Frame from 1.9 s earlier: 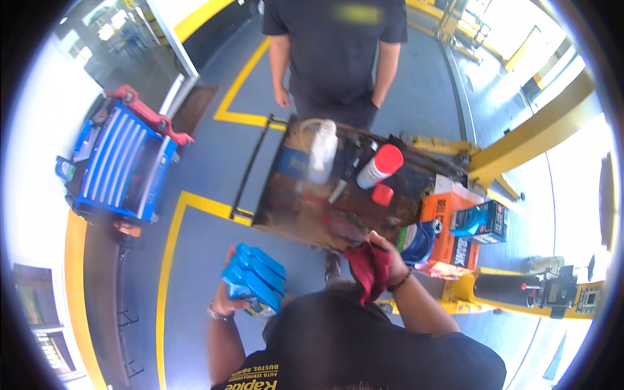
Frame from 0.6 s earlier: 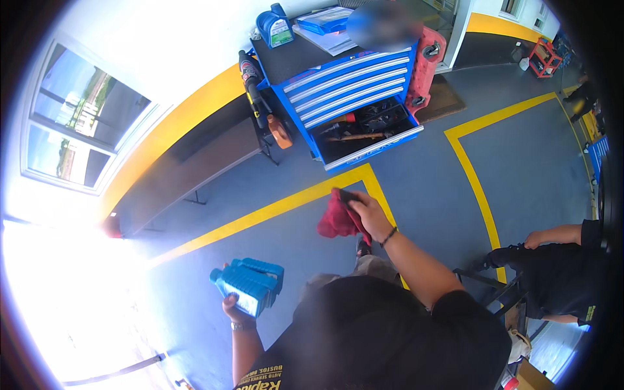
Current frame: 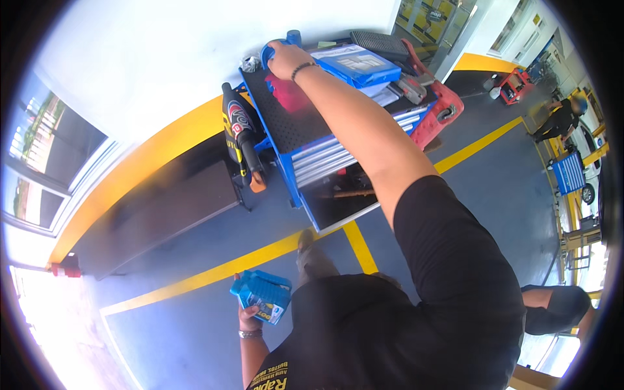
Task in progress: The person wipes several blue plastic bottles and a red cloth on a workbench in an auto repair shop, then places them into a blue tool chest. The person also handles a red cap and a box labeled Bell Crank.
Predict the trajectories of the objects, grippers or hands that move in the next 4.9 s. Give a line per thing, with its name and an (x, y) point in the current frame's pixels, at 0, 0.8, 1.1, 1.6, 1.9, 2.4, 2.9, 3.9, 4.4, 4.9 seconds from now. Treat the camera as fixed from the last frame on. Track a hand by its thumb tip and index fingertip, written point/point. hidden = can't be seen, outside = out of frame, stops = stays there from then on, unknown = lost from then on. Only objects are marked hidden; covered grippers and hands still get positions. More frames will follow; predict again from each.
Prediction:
bunch of light blue plastic bottles: (263, 294) (312, 218) (400, 303) (431, 376) (464, 379) (471, 371) (485, 382) stops
red cloth: (287, 92) (437, 308) outside outside outside outside hidden hidden outside outside
dark blue gear oil bottle: (278, 51) (415, 254) outside outside outside outside outside outside outside outside
left hand: (255, 308)/(237, 275) (293, 226)/(331, 185) (387, 312)/(423, 280) (421, 381)/(453, 359) (454, 384)/(482, 362) (458, 375)/(485, 365) outside/(485, 389) outside outside (480, 389)/(481, 388)
right hand: (271, 60)/(273, 46) (401, 285)/(411, 269) outside outside outside outside unknown

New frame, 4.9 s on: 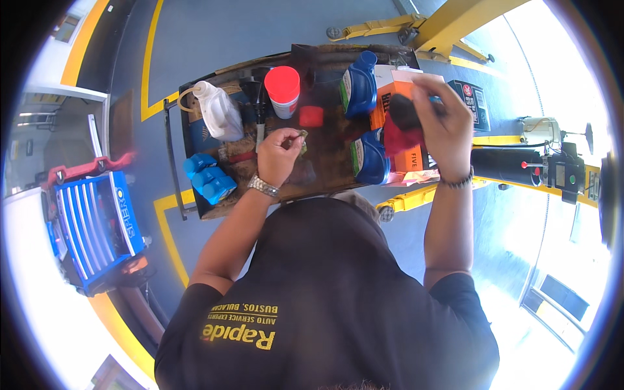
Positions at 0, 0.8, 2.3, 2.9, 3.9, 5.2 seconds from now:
red cloth: (401, 129) (377, 227) (388, 216) (401, 204) (360, 214) hidden
red cap: (311, 117) (311, 117) (431, 194) (439, 172) (330, 131) (311, 140)
crumpled greenish plastic scrap: (301, 142) (341, 66) (420, 42) (418, 60) hidden hidden
dirty gray rag: (284, 170) (284, 170) (284, 170) (284, 170) hidden (263, 178)
left hand: (300, 138)/(296, 135) (332, 56)/(325, 48) (431, 30)/(431, 24) (428, 39)/(430, 29) (335, 151)/(325, 119) (260, 187)/(258, 174)
right hand: (415, 97)/(414, 87) (380, 189)/(369, 181) (397, 211)/(430, 177) (404, 196)/(434, 157) (374, 206)/(378, 191) (307, 142)/(318, 137)

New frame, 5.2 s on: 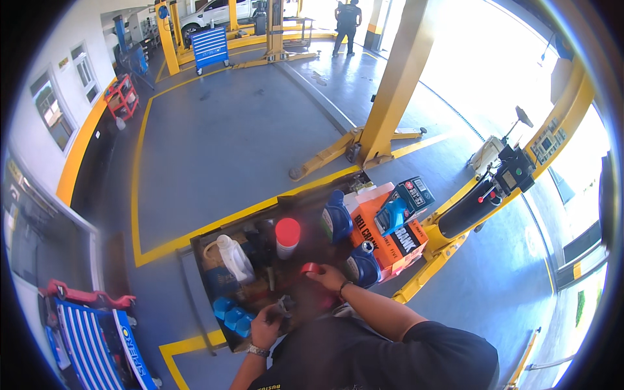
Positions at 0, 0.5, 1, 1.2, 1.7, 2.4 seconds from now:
red cap: (311, 270) (326, 248) stops
dirty gray rag: (283, 307) (280, 298) (279, 294) (283, 293) (296, 290) (317, 286)
left hand: (281, 316)/(275, 307) (276, 310)/(277, 296) (256, 296)/(277, 279) unknown
right hand: (307, 274)/(314, 267) (318, 260)/(316, 266) (322, 300)/(318, 288) (410, 246)/(413, 232) (396, 167)/(393, 163) (373, 173)/(368, 174)

